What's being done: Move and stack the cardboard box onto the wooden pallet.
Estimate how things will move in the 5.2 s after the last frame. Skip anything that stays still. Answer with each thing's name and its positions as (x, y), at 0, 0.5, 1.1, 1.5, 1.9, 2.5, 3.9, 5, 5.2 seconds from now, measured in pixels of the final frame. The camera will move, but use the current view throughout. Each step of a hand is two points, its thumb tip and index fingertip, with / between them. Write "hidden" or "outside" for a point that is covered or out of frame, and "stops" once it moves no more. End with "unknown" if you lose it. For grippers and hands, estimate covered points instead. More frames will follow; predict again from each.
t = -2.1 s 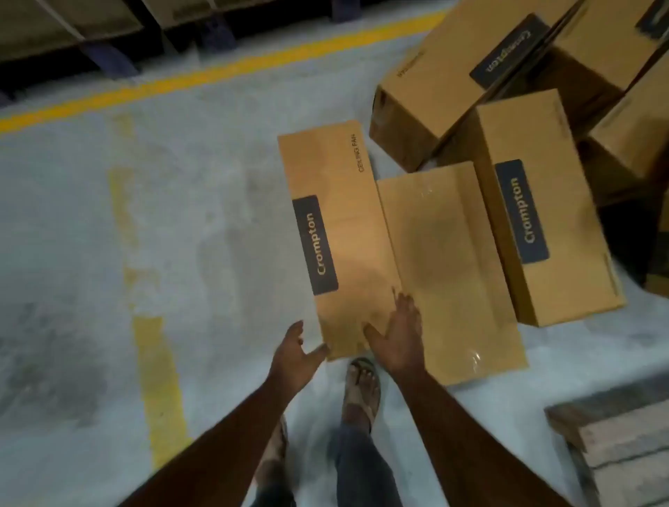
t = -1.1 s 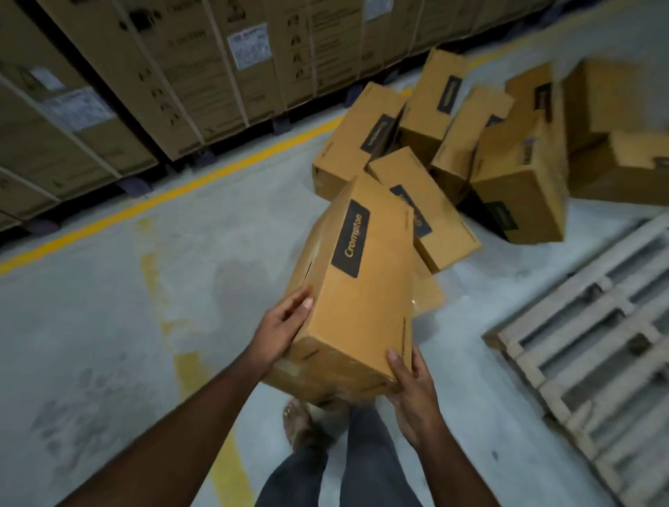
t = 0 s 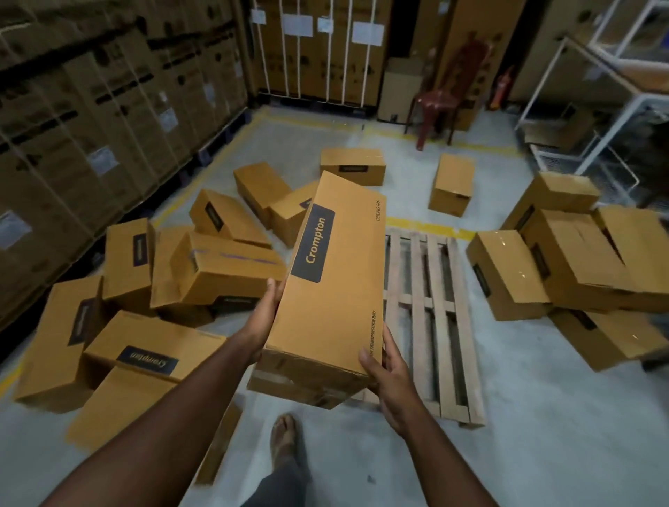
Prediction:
brown Crompton cardboard box: (326, 287) (347, 237) (353, 207) (344, 225) (355, 242) stops
left hand: (275, 280)/(298, 283) (312, 207)/(327, 221) (339, 191)/(335, 180) (347, 204)/(341, 204) (359, 244)/(357, 237) (338, 257)/(327, 253) (330, 258)/(321, 248) stops
right hand: (354, 353)/(378, 323) (359, 250)/(378, 236) (377, 217)/(381, 208) (367, 243)/(367, 243) (374, 240)/(369, 251) (363, 258)/(373, 251) stops

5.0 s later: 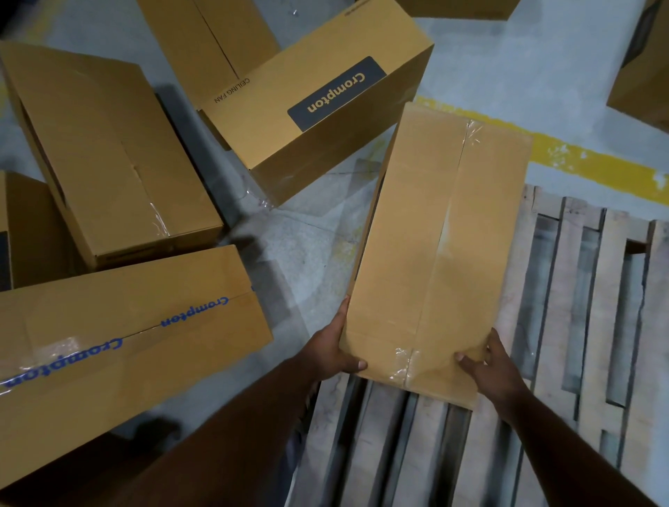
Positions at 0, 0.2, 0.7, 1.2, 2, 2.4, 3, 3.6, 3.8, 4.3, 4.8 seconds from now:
brown Crompton cardboard box: (437, 251) (439, 251) (437, 246) (421, 259) stops
cardboard box with blue-lettered tape: (120, 350) (120, 350) (120, 350) (120, 350) (107, 381) (42, 502) hidden outside outside (564, 286) (549, 290)
left hand: (365, 367)/(344, 296) (366, 364)/(346, 293) (357, 368)/(324, 317) outside outside outside unknown
right hand: (454, 351)/(475, 325) (456, 351)/(474, 327) (451, 353)/(475, 324) outside outside/(18, 489) outside unknown

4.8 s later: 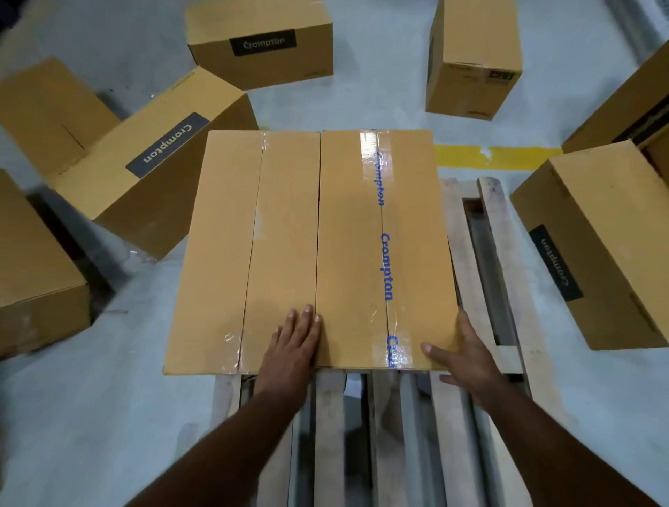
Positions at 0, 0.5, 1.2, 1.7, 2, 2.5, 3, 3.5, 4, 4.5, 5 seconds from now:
left hand: (308, 363)/(314, 309) (315, 368)/(319, 318) (309, 377)/(317, 320) outside unknown
right hand: (423, 345)/(451, 308) (427, 350)/(450, 309) (416, 365)/(466, 332) outside unknown

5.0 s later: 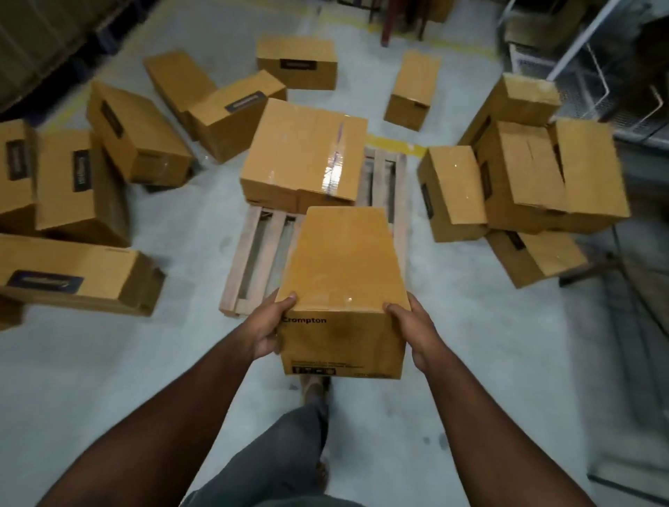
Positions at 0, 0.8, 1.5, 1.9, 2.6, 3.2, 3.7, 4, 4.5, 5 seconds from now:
brown Crompton cardboard box: (343, 287) (417, 156) (390, 158) (388, 163) (386, 168) (386, 170) (385, 171) (386, 176) stops
left hand: (294, 294)/(299, 289) (387, 175)/(384, 167) (371, 187)/(360, 174) (377, 200)/(356, 182) (362, 192)/(356, 190) (368, 198)/(356, 194) (371, 204)/(356, 184) (383, 193)/(371, 187) (314, 217)/(310, 215) (90, 321)/(88, 317)
right hand: (387, 301)/(392, 291) (445, 187)/(453, 180) (413, 191)/(420, 181) (405, 193)/(412, 185) (411, 203)/(412, 193) (413, 205)/(415, 195) (409, 207)/(416, 195) (413, 189)/(412, 183) (343, 198)/(338, 194) (127, 272)/(115, 271)

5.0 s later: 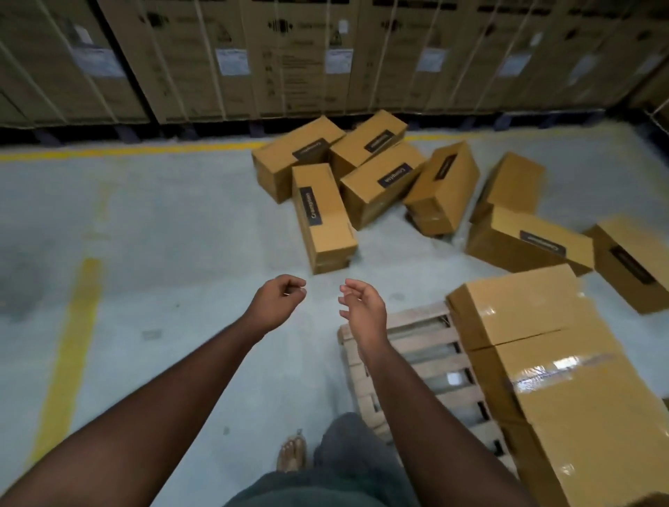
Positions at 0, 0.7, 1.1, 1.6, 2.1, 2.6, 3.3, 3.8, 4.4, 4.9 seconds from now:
brown Crompton cardboard box: (323, 216) (323, 216) (320, 212) (296, 220) (289, 224) (318, 220) (405, 340) stops
left hand: (303, 292)/(305, 288) (324, 204)/(321, 204) (326, 213)/(316, 216) (308, 216)/(284, 229) (277, 208)/(272, 224) (287, 193)/(287, 201) (379, 309)/(387, 301) (383, 322)/(388, 312) (382, 317)/(388, 306) (379, 317)/(387, 306)
right hand: (348, 294)/(345, 285) (338, 204)/(338, 202) (340, 222)/(355, 223) (320, 229)/(332, 235) (311, 221)/(320, 233) (324, 214)/(334, 217) (394, 354)/(409, 362) (391, 364)/(406, 374) (391, 356)/(406, 369) (389, 357)/(404, 369)

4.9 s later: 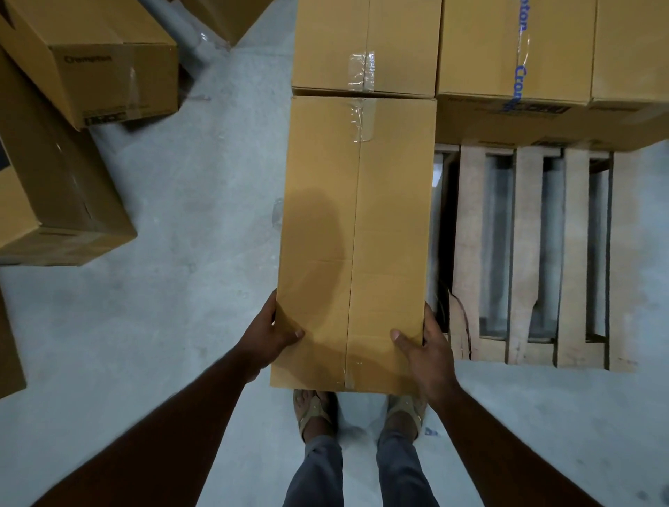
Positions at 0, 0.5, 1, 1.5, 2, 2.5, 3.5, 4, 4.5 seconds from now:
brown Crompton cardboard box: (9, 350) (9, 350) (9, 350) (9, 350) (9, 350) (9, 350) (20, 299) outside outside
left hand: (310, 325)/(290, 286) (294, 322)/(264, 293) (162, 460)/(156, 421) outside outside outside outside outside unknown
right hand: (393, 331)/(420, 301) (406, 319)/(435, 300) (310, 456)/(304, 420) outside outside outside outside outside unknown

